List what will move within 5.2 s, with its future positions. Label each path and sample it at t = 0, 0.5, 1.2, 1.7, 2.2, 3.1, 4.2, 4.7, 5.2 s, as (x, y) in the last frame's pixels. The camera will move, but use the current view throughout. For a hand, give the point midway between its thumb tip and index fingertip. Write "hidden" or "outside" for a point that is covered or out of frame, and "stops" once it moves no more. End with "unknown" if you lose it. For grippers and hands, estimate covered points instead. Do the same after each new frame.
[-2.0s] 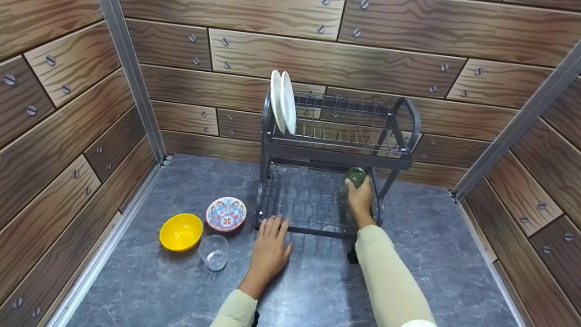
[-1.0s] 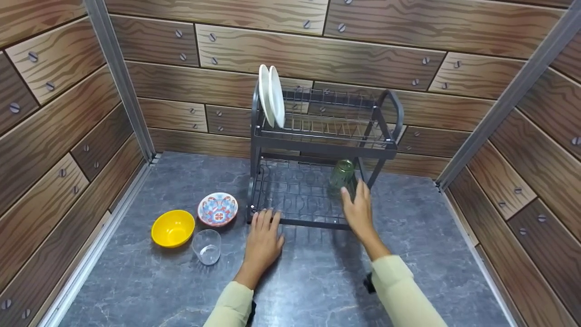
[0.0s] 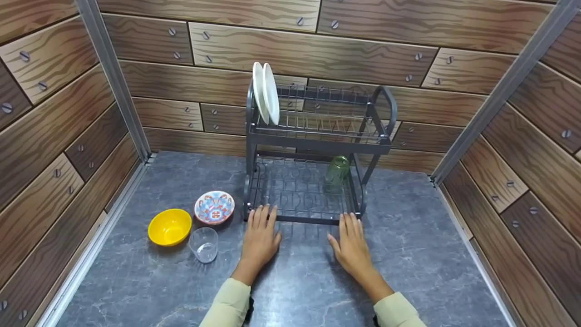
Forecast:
clear drinking glass: (204, 245) (204, 245) (208, 244) (210, 243) (208, 243) (219, 245) (273, 239) (287, 236) (310, 221)
left hand: (286, 222) (261, 221) (226, 234) (223, 237) (222, 236) (235, 237) (271, 234) (283, 231) (285, 219)
right hand: (342, 228) (342, 228) (342, 227) (342, 228) (342, 228) (342, 227) (311, 233) (310, 232) (328, 210)

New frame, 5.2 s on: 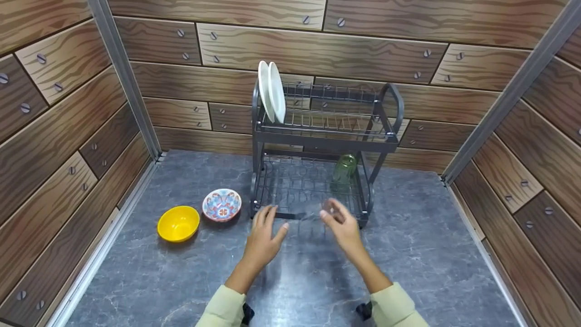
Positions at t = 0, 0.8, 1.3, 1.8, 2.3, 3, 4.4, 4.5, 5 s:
clear drinking glass: (316, 219) (327, 194) (326, 190) (325, 181) (322, 171) (320, 162) stops
right hand: (334, 209) (338, 191) (337, 187) (334, 177) (333, 171) (330, 164) stops

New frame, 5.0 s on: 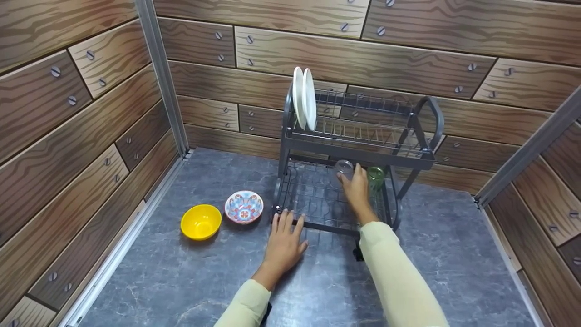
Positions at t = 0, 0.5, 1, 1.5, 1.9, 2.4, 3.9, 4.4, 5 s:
left hand: (313, 231) (313, 232) (313, 231) (312, 231) (290, 226) (270, 219) (265, 213) (266, 204) (264, 200)
right hand: (356, 174) (371, 208) (373, 239) stops

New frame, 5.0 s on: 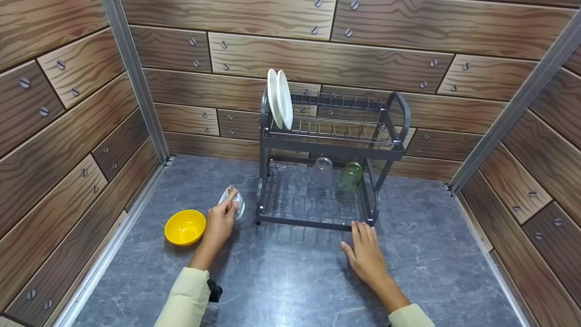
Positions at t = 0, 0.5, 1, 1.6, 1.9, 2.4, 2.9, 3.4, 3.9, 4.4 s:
colorful patterned bowl: (232, 203) (239, 202) (269, 208) (320, 200) (338, 196) (354, 200) (361, 201) (364, 201) (365, 197) (367, 203)
left hand: (247, 200) (247, 196) (276, 198) (327, 193) (345, 187) (358, 190) (367, 192) (371, 193) (378, 196) (374, 191)

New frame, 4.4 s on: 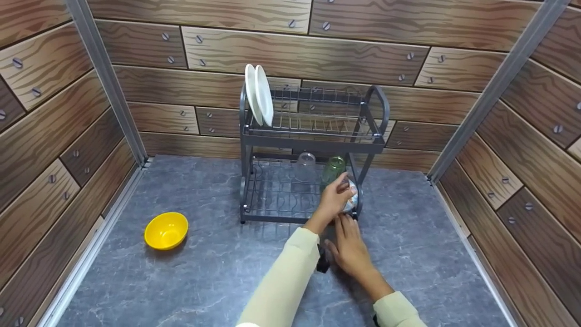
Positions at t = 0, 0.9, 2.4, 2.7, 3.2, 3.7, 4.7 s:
yellow bowl: (166, 231) (166, 231) (166, 230) (166, 229) (169, 228) (180, 221) (263, 222)
left hand: (357, 184) (306, 201) (190, 239) (197, 239) (200, 236) (208, 224) (269, 216)

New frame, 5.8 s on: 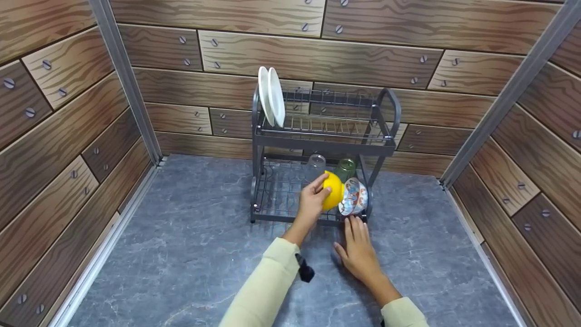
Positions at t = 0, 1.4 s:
left hand: (338, 185) (356, 193)

